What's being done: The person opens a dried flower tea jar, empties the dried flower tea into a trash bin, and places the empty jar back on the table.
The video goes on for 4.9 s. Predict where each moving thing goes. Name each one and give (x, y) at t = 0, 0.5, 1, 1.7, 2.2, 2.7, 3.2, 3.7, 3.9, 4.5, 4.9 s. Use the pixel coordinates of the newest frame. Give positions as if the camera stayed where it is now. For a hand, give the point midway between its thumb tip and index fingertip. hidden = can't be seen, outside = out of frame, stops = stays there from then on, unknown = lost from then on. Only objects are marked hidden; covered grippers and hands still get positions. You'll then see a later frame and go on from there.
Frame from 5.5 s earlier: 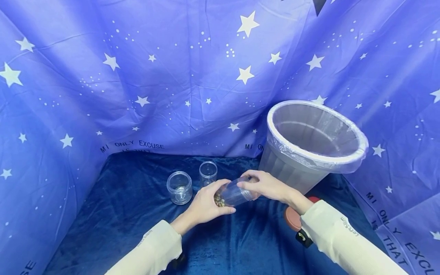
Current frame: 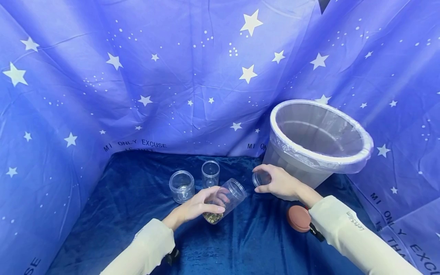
clear plastic jar lid: (261, 179) (262, 190) (266, 195) (270, 207) (272, 209) (273, 209) stops
right hand: (260, 181) (262, 192) (267, 197) (272, 209) (275, 210) (276, 210) (273, 212) (269, 208) (268, 205) (261, 193) (253, 179)

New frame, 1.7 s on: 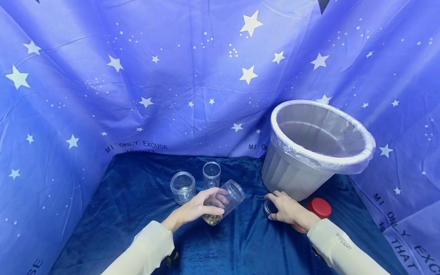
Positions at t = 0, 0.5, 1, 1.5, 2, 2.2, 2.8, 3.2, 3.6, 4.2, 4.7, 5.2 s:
clear plastic tea jar: (223, 203) (224, 203) (224, 202) (223, 199) (223, 199) (224, 199) (225, 198) (226, 196) (225, 190) (221, 178) (223, 169) (222, 162)
dried flower tea: (212, 219) (213, 219) (213, 218) (212, 216) (212, 216) (213, 216) (214, 215) (217, 212) (216, 207) (214, 195) (217, 187) (215, 181)
left hand: (232, 202) (231, 201) (232, 200) (231, 198) (231, 198) (231, 198) (232, 197) (235, 195) (232, 188) (229, 176) (230, 168) (229, 161)
right hand: (273, 210) (276, 211) (277, 212) (274, 213) (271, 209) (269, 206) (262, 194) (254, 180) (252, 165) (259, 150) (276, 134) (309, 118)

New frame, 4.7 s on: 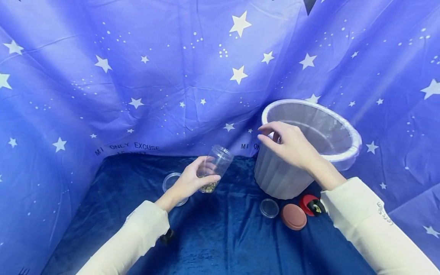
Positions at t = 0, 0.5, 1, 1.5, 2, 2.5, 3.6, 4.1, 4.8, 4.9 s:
clear plastic tea jar: (215, 169) (214, 162) (219, 156) (230, 153) (234, 155) (231, 156) (224, 139) (224, 131) (246, 117) (248, 115)
dried flower tea: (209, 187) (207, 181) (212, 174) (222, 172) (225, 173) (223, 175) (220, 154) (217, 145) (231, 129) (234, 126)
left hand: (222, 168) (221, 161) (225, 154) (236, 152) (240, 153) (237, 155) (229, 142) (228, 134) (246, 122) (248, 120)
right hand: (266, 133) (298, 117) (317, 116) (348, 115) (363, 130) (363, 139) stops

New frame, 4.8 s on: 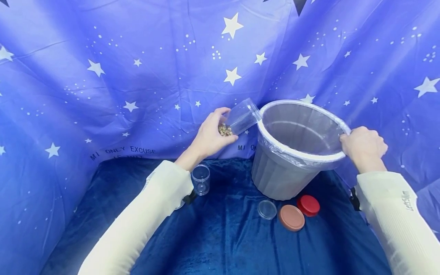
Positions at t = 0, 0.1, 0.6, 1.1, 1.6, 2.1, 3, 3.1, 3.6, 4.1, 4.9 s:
clear plastic tea jar: (240, 118) (242, 116) (260, 117) (266, 118) (269, 119) (266, 118) (262, 121) (262, 121) (259, 116) (270, 121) (274, 122)
dried flower tea: (225, 131) (228, 127) (246, 124) (255, 124) (265, 125) (261, 124) (263, 125) (263, 125) (258, 121) (268, 126) (271, 128)
left hand: (240, 123) (242, 121) (257, 117) (259, 114) (262, 115) (263, 114) (256, 118) (256, 119) (254, 114) (267, 113) (274, 113)

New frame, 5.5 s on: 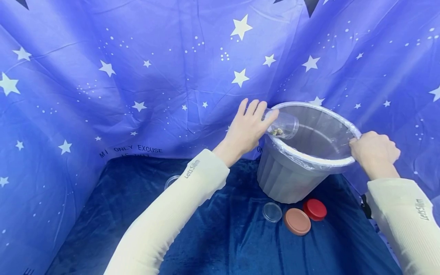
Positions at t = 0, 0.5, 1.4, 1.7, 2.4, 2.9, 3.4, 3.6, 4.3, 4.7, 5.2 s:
clear plastic tea jar: (279, 124) (270, 123) (279, 123) (281, 123) (286, 125) (284, 122) (282, 122) (282, 121) (285, 125) stops
left hand: (274, 120) (264, 122) (276, 115) (279, 112) (289, 115) (296, 117) (293, 114) (290, 112) (291, 116) (283, 118) (278, 126)

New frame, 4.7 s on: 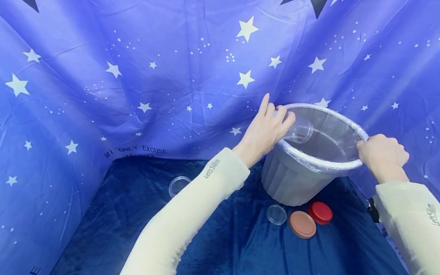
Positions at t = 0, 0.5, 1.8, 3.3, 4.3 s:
clear plastic tea jar: (292, 128) (290, 127) (279, 120) (231, 119) (216, 151)
left hand: (289, 120) (284, 128) (272, 121) (233, 123) (220, 155)

